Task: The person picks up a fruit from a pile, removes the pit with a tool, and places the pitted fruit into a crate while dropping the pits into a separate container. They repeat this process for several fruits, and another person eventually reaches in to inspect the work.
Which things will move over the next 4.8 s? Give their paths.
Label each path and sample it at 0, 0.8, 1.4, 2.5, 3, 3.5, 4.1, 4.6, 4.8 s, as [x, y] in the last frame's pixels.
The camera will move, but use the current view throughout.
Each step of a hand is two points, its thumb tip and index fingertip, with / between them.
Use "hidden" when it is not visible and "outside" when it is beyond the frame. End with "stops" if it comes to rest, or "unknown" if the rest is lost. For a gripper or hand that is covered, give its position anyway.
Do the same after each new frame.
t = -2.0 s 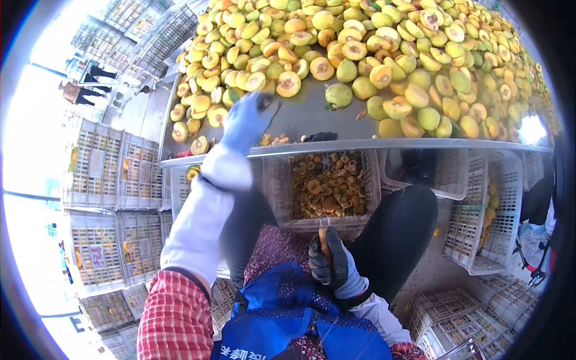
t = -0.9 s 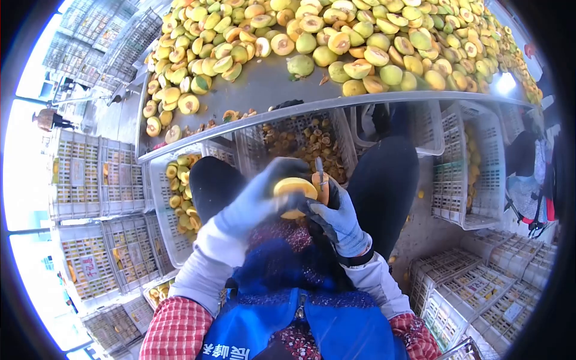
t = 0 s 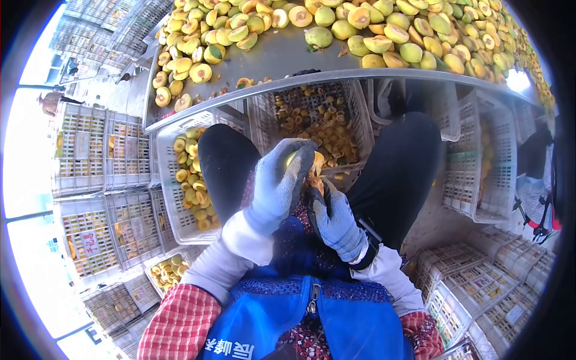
wooden-handled pitting tool: [315, 180] [317, 186] [319, 191] [320, 186] [322, 167] [326, 180] [301, 185] [293, 191] [305, 185]
yellow peach half: [306, 163] [305, 160] [317, 161] [258, 161] [230, 144] [316, 159] [297, 163] [301, 175] [301, 175]
left hand: [307, 152]/[310, 143] [314, 158]/[313, 150] [327, 156]/[331, 147] [238, 139]/[247, 131] [206, 138]/[222, 124] [298, 155]/[310, 144] [277, 151]/[287, 151] [288, 162]/[297, 173] [288, 160]/[295, 178]
right hand: [311, 202]/[319, 178] [312, 200]/[321, 178] [330, 189]/[313, 188] [333, 171]/[320, 192] [331, 166]/[311, 183] [304, 187]/[317, 159] [298, 197]/[308, 164] [291, 204]/[303, 170] [302, 195]/[311, 171]

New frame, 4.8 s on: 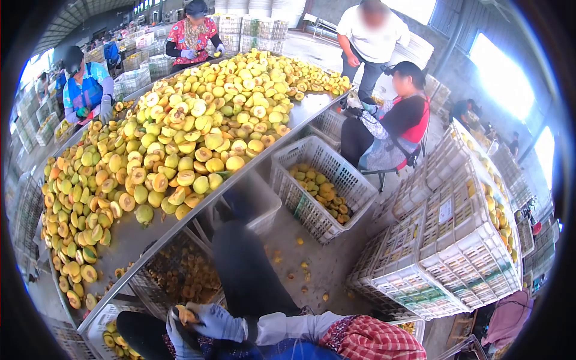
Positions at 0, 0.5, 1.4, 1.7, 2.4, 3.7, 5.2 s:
wooden-handled pitting tool: [187, 316] [192, 301] [200, 281] [204, 278] [208, 269] [188, 275] [189, 311]
yellow peach half: hidden hidden hidden hidden hidden [175, 289] [167, 304]
left hand: [169, 308]/[181, 316] [107, 349]/[102, 351] [188, 183]/[185, 169] [152, 222]/[148, 206] [240, 162]/[236, 150] [166, 291]/[165, 272] [159, 299]/[160, 294]
right hand: [190, 322]/[184, 306] [189, 313]/[188, 305] [196, 289]/[194, 291] [200, 284]/[197, 287] [203, 273]/[200, 275] [183, 280]/[183, 290] [194, 323]/[186, 306]

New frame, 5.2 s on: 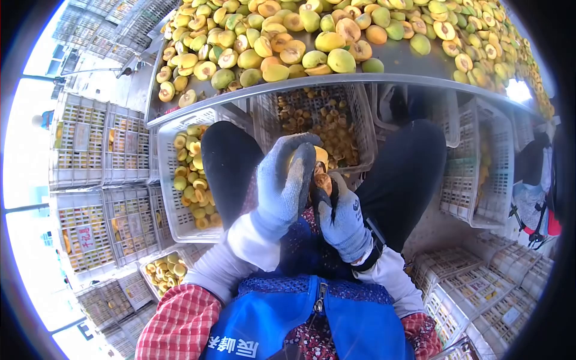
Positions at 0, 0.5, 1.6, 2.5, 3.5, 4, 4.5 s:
wooden-handled pitting tool: [323, 182] [326, 189] [329, 173] [341, 137] [315, 187] [317, 188] [322, 185]
yellow peach half: [311, 160] [322, 163] [181, 152] hidden hidden hidden hidden
yellow-green peach half: hidden hidden hidden [313, 137] [308, 164] [305, 163] [310, 158]
left hand: [307, 148]/[311, 140] [320, 150]/[325, 141] [184, 148]/[170, 144] [317, 155]/[317, 113] [306, 152]/[309, 149] [313, 155]/[312, 149] [319, 154]/[316, 147]
right hand: [316, 200]/[324, 174] [317, 206]/[321, 189] [339, 166]/[321, 184] [328, 145]/[327, 129] [312, 202]/[319, 178] [310, 203]/[315, 182] [315, 192]/[307, 184]

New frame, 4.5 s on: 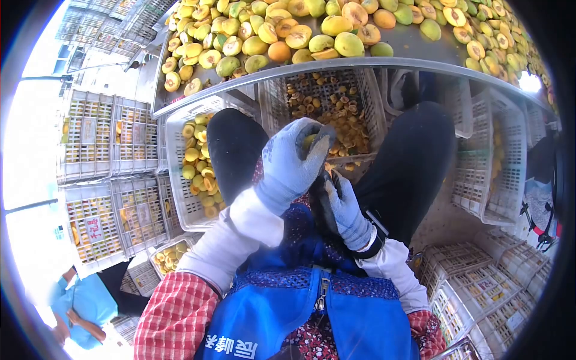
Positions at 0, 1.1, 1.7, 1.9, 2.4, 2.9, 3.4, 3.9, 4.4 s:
wooden-handled pitting tool: [328, 173] [325, 172] [328, 173] [326, 173] [326, 179] [326, 181] [319, 170] [341, 155] [348, 145]
yellow-green peach half: [314, 144] [315, 151] [322, 151] [319, 148] [325, 154] [332, 155] [247, 150] hidden hidden
orange peach half: [279, 51] [279, 51] [279, 51] [279, 51] [279, 51] [279, 51] [279, 51] [279, 50] [291, 89]
left hand: [324, 140]/[321, 132] [322, 147]/[319, 138] [324, 141]/[325, 135] [316, 139]/[318, 130] [323, 145]/[326, 138] [327, 133]/[336, 135] [238, 146]/[229, 125] [284, 55]/[267, 43] [263, 70]/[282, 69]
right hand: [320, 180]/[312, 172] [319, 182]/[309, 178] [321, 185]/[323, 169] [315, 188]/[327, 164] [314, 192]/[310, 175] [338, 172]/[323, 195] [331, 158]/[314, 184] [347, 147]/[330, 161] [354, 136]/[336, 151]

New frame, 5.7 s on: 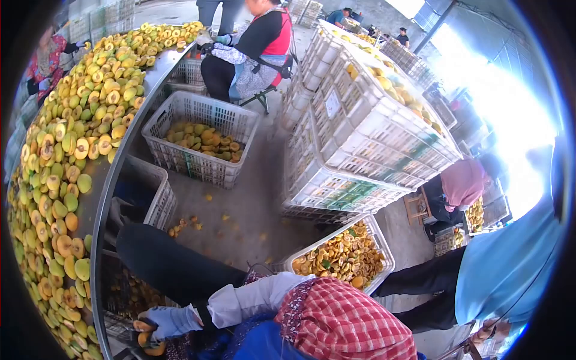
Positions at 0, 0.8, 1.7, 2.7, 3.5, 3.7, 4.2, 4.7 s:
wooden-handled pitting tool: [144, 326] [144, 328] [151, 350] [154, 330] [141, 313] [137, 308] [126, 319] [138, 334]
orange peach half: [151, 343] [142, 358] [136, 351] outside hidden hidden hidden hidden
large yellow peach half: [76, 296] [76, 296] [76, 296] [76, 296] [76, 296] [77, 292] [113, 329] [123, 339]
left hand: [125, 325]/[126, 312] outside/[133, 349] [125, 349]/[128, 340] outside/[127, 350] [75, 296]/[67, 299] [81, 293]/[70, 288] [98, 332]/[104, 320] [108, 339]/[112, 330]
right hand: [153, 339]/[142, 325] [151, 335]/[151, 333] [159, 358]/[151, 352] [143, 320]/[150, 335] [133, 307]/[143, 319] [130, 302]/[140, 316] [132, 323]/[128, 319] [148, 340]/[137, 332]

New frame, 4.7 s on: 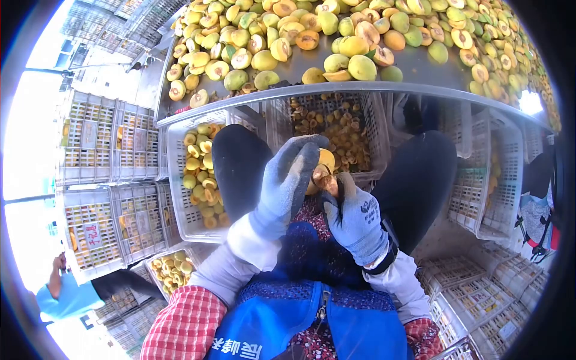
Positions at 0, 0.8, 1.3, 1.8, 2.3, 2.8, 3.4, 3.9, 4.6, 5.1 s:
wooden-handled pitting tool: [328, 184] [333, 190] [330, 186] [330, 184] [326, 198] [326, 206] [335, 211] [334, 199] [360, 171] [335, 174]
large yellow peach half: [320, 168] [322, 167] [322, 161] [319, 164] [329, 169] [332, 178] [308, 182] hidden hidden hidden
yellow peach half: [313, 76] [313, 76] [313, 76] [313, 76] [313, 76] [313, 76] [313, 76] [313, 76] [309, 65] [324, 156]
left hand: [311, 144]/[323, 144] [324, 161]/[326, 149] [332, 154]/[331, 149] [322, 156]/[321, 145] [332, 160]/[337, 151] [323, 165]/[332, 159] [296, 157]/[312, 158] [201, 141]/[182, 132] [318, 66]/[315, 58] [321, 136]/[334, 135]
right hand: [324, 201]/[333, 184] [326, 205]/[334, 180] [320, 204]/[321, 185] [326, 191]/[314, 187] [332, 186]/[317, 210] [340, 195]/[326, 222] [351, 196]/[337, 229] [345, 187]/[325, 201] [360, 168]/[346, 172] [328, 190]/[337, 171]

